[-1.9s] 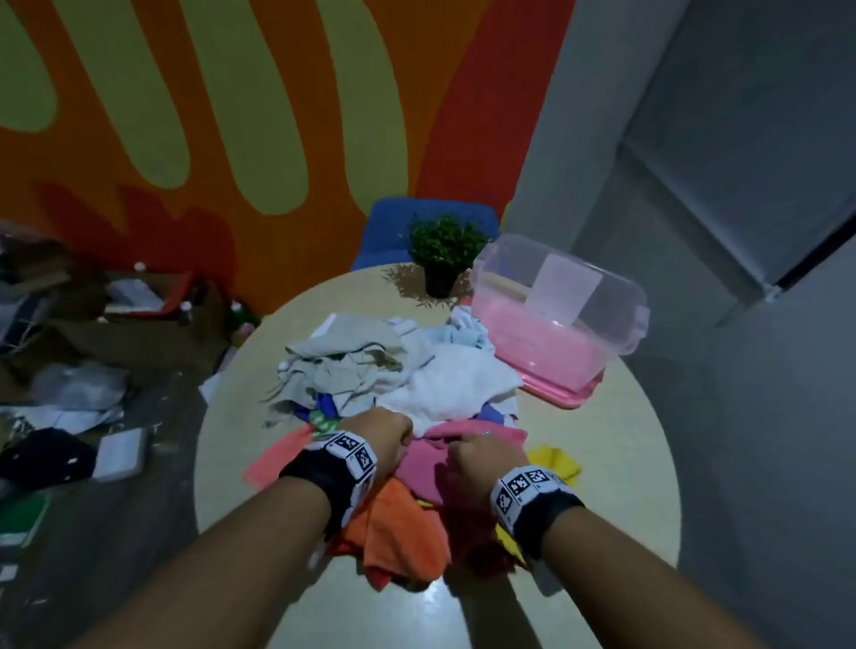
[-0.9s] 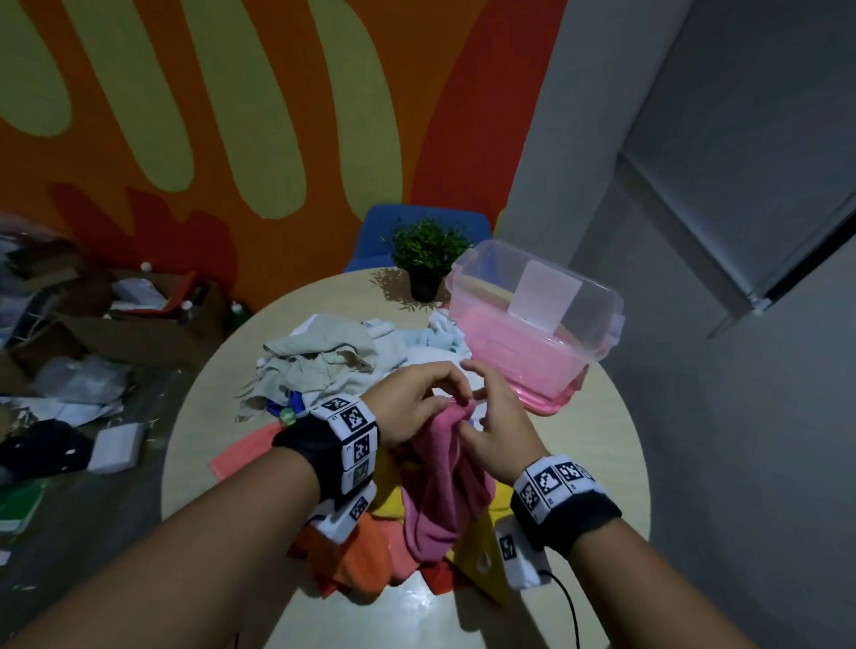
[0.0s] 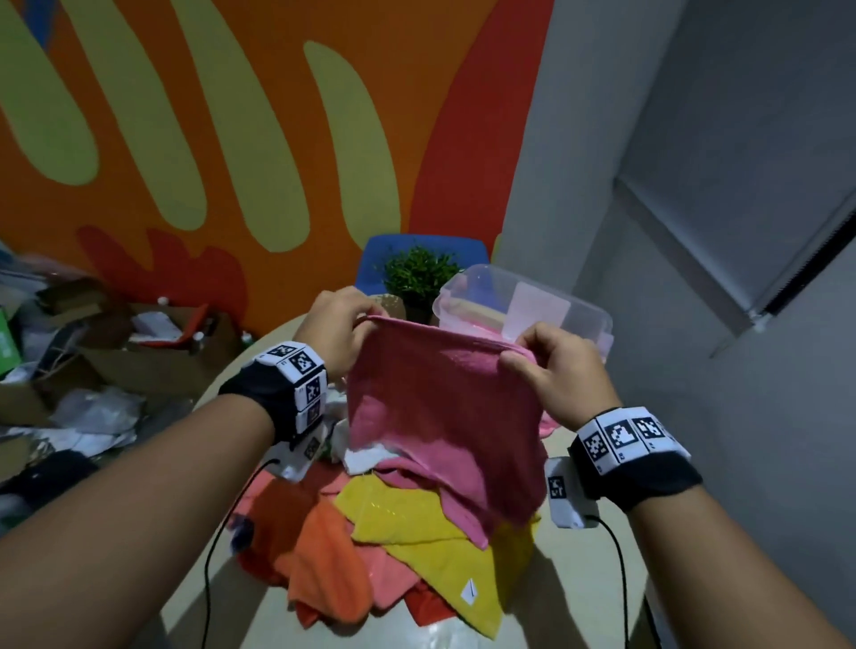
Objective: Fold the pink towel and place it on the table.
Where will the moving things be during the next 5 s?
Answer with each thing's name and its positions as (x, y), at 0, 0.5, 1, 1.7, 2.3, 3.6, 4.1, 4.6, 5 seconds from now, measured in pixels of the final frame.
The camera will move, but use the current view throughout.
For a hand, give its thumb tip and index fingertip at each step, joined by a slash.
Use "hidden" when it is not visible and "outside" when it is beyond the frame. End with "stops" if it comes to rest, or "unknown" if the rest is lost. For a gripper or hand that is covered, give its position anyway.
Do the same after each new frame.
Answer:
bright pink towel: (448, 408) (438, 383) (433, 387) (404, 507) (419, 490) (435, 446) (425, 405) (422, 383) (425, 390)
left hand: (374, 319)/(386, 320) (344, 304)/(357, 299) (336, 294)/(352, 293) (322, 513)/(313, 525) (339, 432)/(322, 445) (414, 412)/(402, 389) (407, 338)/(403, 331) (408, 288)/(406, 289) (399, 318)/(410, 300)
right hand: (505, 350)/(522, 354) (536, 352)/(536, 353) (561, 340)/(549, 333) (516, 544)/(520, 563) (522, 474)/(516, 473) (442, 388)/(443, 378) (486, 358)/(487, 350) (494, 317)/(496, 317) (492, 328)/(496, 324)

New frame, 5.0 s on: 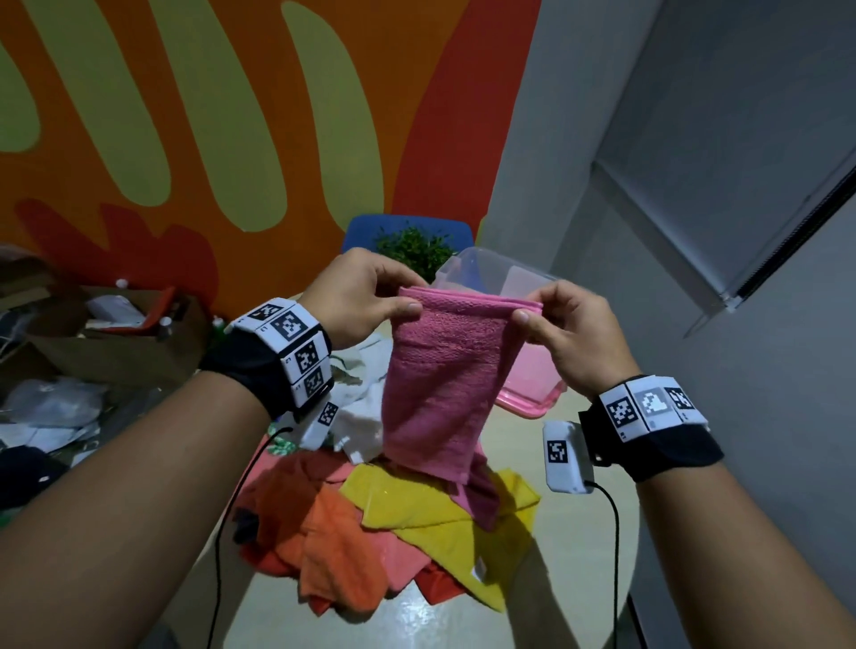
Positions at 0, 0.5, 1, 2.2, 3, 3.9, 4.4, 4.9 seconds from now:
bright pink towel: (447, 377) (451, 359) (432, 444) (428, 497) (433, 489) (433, 467) (476, 455) (545, 458)
left hand: (419, 305)/(430, 286) (403, 293)/(407, 293) (402, 362)/(404, 362) (404, 459)/(399, 454) (402, 492)/(389, 495) (413, 477)/(436, 457) (475, 417)/(466, 413) (456, 450)/(468, 454)
right hand: (513, 314)/(520, 310) (521, 318)/(519, 305) (478, 373)/(477, 371) (455, 469)/(459, 459) (469, 506)/(473, 500) (437, 490)/(430, 430) (486, 450)/(490, 417) (559, 460)/(543, 431)

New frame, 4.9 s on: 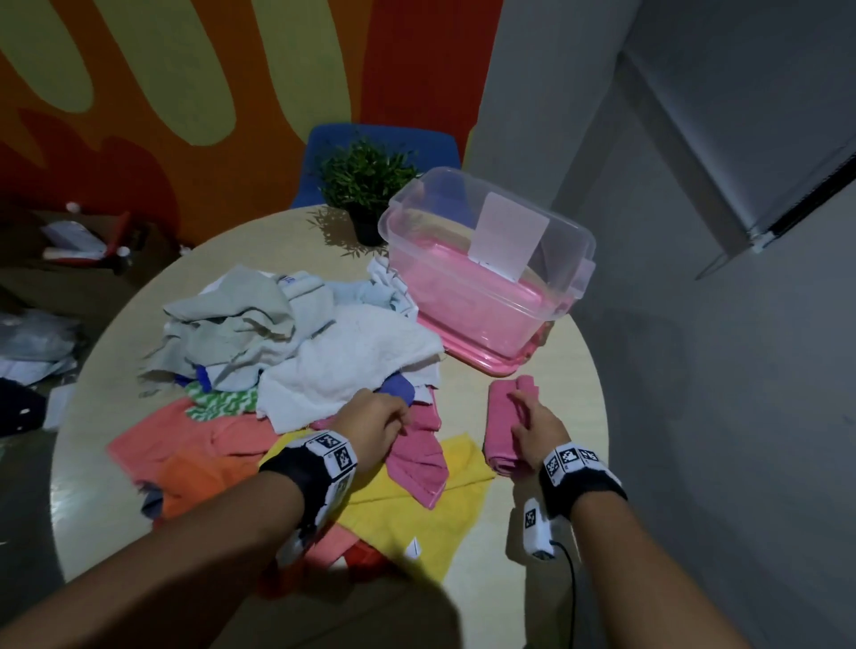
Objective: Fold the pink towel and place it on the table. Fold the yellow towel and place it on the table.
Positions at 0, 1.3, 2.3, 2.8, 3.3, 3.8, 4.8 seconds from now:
bright pink towel: (506, 426) (487, 413) stops
yellow towel: (408, 515) (374, 507) (358, 437) (323, 411) (324, 361) (307, 331) (303, 495)
left hand: (395, 421)/(409, 425) (365, 480)/(367, 455) (292, 352)/(304, 350) (267, 311)/(273, 307) (186, 247)/(184, 232) (106, 162)/(106, 146) (238, 519)/(219, 525)
right hand: (522, 427)/(509, 394) (374, 527)/(398, 492) (400, 400)/(388, 376) (418, 338)/(404, 319) (486, 264)/(482, 249) (528, 230)/(523, 221) (426, 500)/(430, 517)

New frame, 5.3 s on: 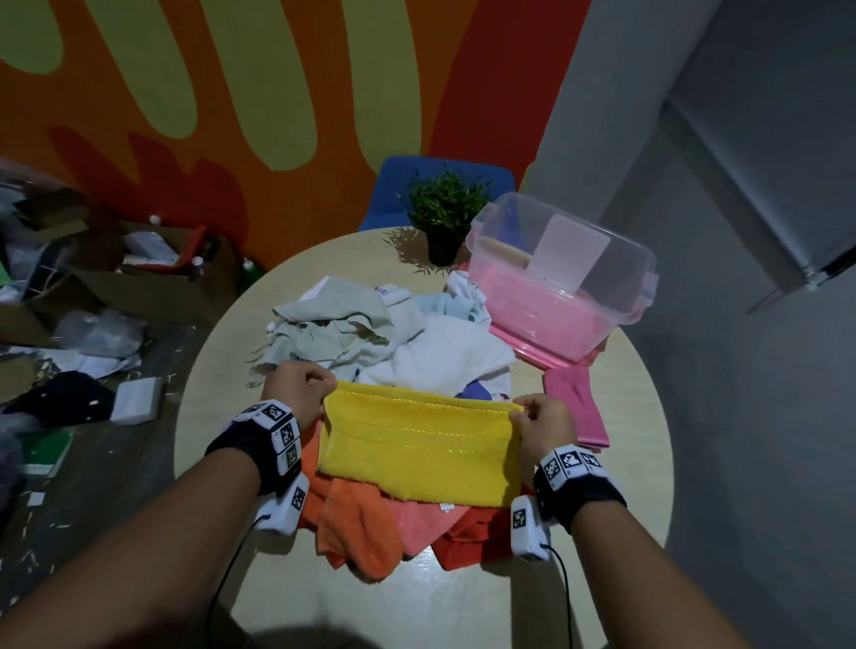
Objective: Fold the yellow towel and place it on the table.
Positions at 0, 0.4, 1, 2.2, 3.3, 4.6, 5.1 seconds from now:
yellow towel: (420, 444) (417, 441) (446, 444) (465, 383) (457, 462) (446, 491) (454, 471)
left hand: (332, 383)/(334, 388) (340, 383)/(336, 374) (484, 401)/(516, 349) (455, 307)/(435, 291) (428, 346)/(432, 339) (424, 457)/(414, 422) (421, 469)/(422, 446)
right hand: (513, 411)/(514, 404) (488, 437)/(508, 445) (491, 406)/(484, 397) (561, 305)/(568, 298) (522, 357)/(525, 356) (478, 475)/(487, 451) (485, 475)/(491, 441)

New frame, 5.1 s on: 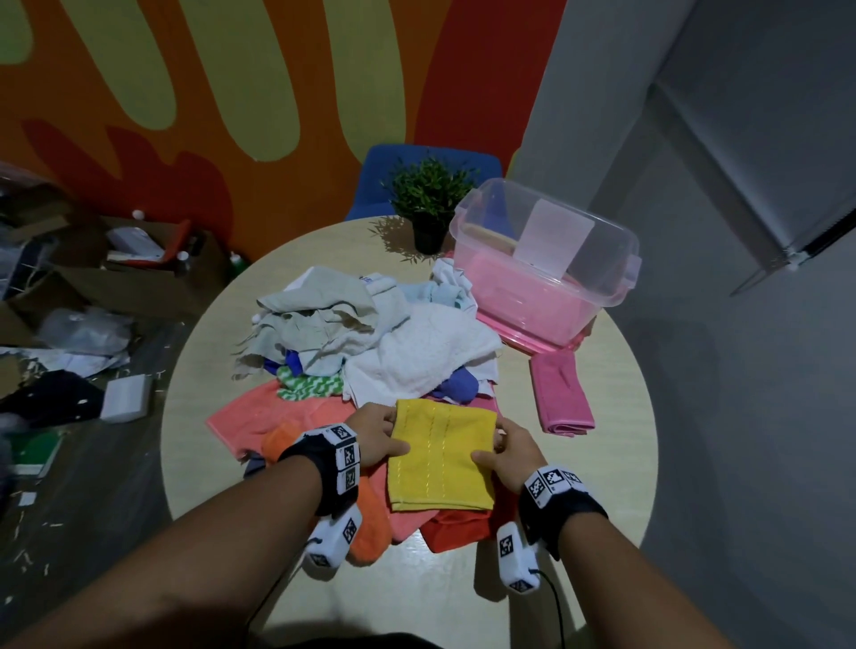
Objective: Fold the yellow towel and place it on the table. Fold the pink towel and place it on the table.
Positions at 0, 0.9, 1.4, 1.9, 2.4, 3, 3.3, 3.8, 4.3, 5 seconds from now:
yellow towel: (441, 455) (442, 447) (451, 445) (465, 438) (546, 429) (579, 371) (579, 360) (575, 355) (572, 350) (553, 412)
coral pink towel: (405, 522) (405, 522) (405, 522) (405, 522) (405, 522) (405, 522) (405, 522) (405, 522) (405, 522) (384, 501)
left hand: (408, 454)/(409, 432) (391, 444)/(416, 437) (395, 426)/(415, 426) (424, 433)/(429, 416) (500, 387)/(512, 372) (440, 429)/(447, 431) (432, 437)/(446, 434) (432, 435)/(440, 434) (429, 424)/(439, 425) (430, 523)/(416, 482)
right hand: (471, 458)/(478, 425) (493, 439)/(487, 444) (509, 432)/(493, 436) (495, 432)/(495, 396) (491, 428)/(494, 408) (571, 387)/(578, 361) (574, 377)/(576, 359) (532, 393)/(550, 358) (529, 387)/(551, 359) (439, 482)/(434, 472)

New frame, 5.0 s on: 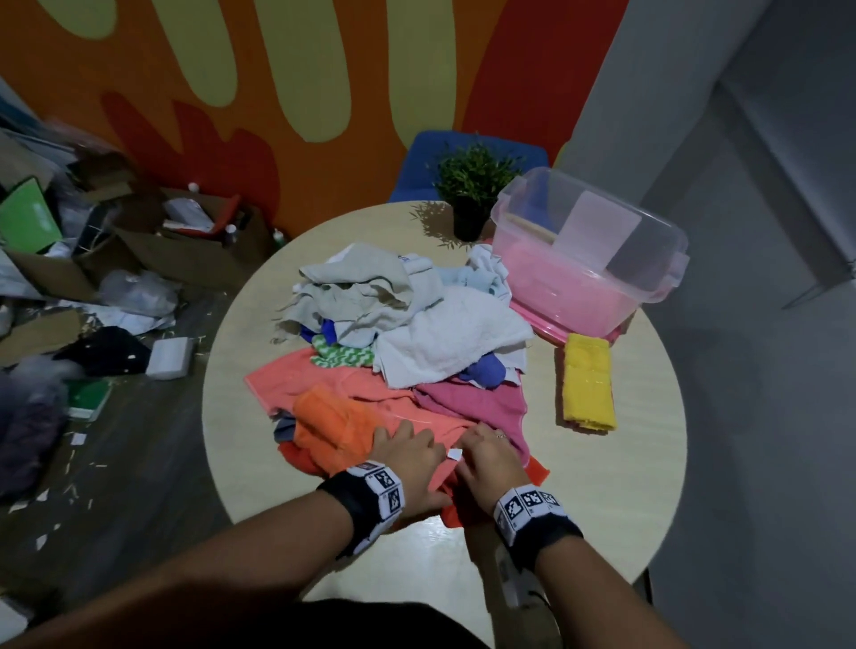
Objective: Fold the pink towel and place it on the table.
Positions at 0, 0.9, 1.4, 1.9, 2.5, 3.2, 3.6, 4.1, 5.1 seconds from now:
coral pink towel: (421, 431) (486, 348) (507, 297) (508, 314) (440, 382) (435, 420) (433, 414) (431, 415) (479, 369)
left hand: (447, 497)/(436, 457) (403, 301)/(420, 308) (392, 197)/(414, 186) (401, 191)/(419, 188) (379, 360)/(367, 372) (368, 350)/(365, 350) (374, 331)/(375, 332) (372, 340)/(371, 341) (504, 292)/(517, 281)
right hand: (459, 459)/(454, 450) (592, 282)/(588, 269) (669, 242)/(676, 233) (676, 267)/(668, 260) (565, 415)/(557, 425) (534, 415)/(532, 411) (533, 402)/(535, 396) (503, 425)/(521, 439) (527, 337)/(552, 327)

